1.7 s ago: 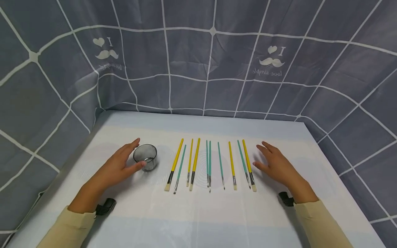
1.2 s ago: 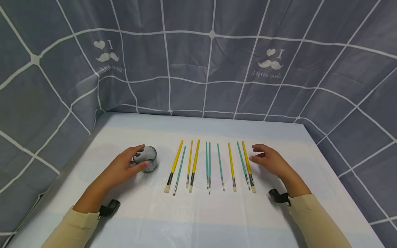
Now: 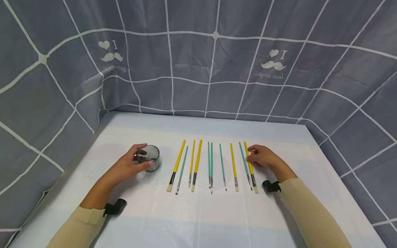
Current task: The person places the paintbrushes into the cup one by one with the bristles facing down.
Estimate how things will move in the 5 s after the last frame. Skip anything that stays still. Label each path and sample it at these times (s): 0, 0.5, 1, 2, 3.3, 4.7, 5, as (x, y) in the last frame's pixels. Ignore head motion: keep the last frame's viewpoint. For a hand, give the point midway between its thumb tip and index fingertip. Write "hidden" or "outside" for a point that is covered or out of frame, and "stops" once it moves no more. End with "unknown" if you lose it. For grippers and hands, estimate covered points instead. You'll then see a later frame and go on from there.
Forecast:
wide yellow paintbrush: (251, 167) (250, 167) (250, 166) (251, 157) (211, 144) (167, 128) (161, 130)
right hand: (245, 155) (244, 155) (244, 156) (244, 145) (209, 131) (170, 115) (163, 118)

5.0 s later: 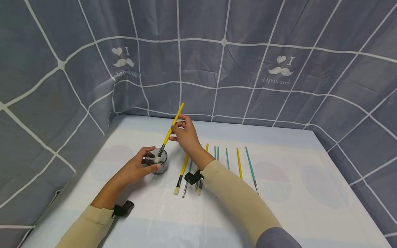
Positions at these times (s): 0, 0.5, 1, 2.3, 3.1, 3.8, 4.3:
wide yellow paintbrush: (169, 133) (165, 140) stops
right hand: (171, 121) (165, 129) (163, 136) (211, 128) (238, 139) (247, 147) (247, 157)

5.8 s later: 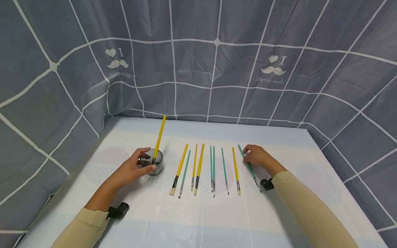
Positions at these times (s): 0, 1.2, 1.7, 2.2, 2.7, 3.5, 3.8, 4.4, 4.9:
teal paintbrush: (250, 168) (228, 154) (210, 153) (192, 151) (183, 142) (170, 130) (167, 131) (160, 144) (159, 144)
right hand: (242, 157) (222, 143) (205, 140) (187, 140) (180, 130) (170, 116) (166, 119) (160, 131) (160, 138)

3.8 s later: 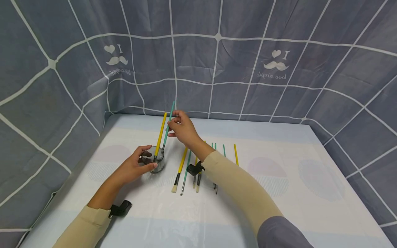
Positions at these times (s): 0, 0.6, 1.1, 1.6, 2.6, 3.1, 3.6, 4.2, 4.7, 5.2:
teal paintbrush: (167, 130) (161, 142) stops
narrow yellow paintbrush: (237, 158) (237, 158) (237, 158) (237, 158) (237, 158) (242, 168) (244, 168) (241, 164) (238, 156) (229, 154)
right hand: (167, 117) (161, 129) (161, 137) (190, 132) (231, 145) (234, 155) (232, 155) (229, 149) (226, 140) (217, 136)

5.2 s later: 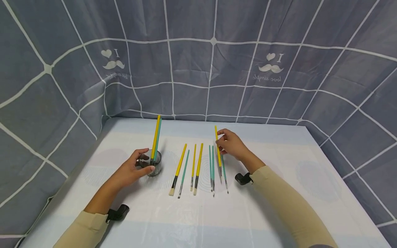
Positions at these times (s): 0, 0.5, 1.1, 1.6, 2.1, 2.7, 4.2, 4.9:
narrow yellow paintbrush: (218, 154) (210, 149) (194, 141) (177, 132) (166, 132) (159, 143) (157, 146) (157, 146)
right hand: (214, 138) (207, 134) (193, 126) (178, 118) (168, 119) (159, 129) (203, 136) (220, 154)

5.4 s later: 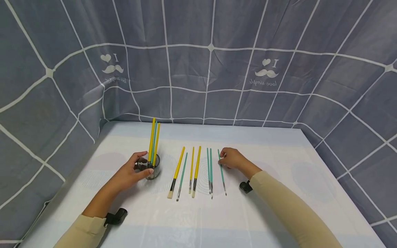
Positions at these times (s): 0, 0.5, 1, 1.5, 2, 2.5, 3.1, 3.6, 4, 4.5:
thin teal paintbrush: (222, 172) (224, 171) (225, 171) (225, 171) (226, 169) (222, 165) (214, 159) (206, 155) (194, 153) (181, 146)
right hand: (218, 161) (217, 161) (216, 161) (216, 161) (217, 160) (213, 152) (207, 146) (200, 142) (190, 138) (178, 131)

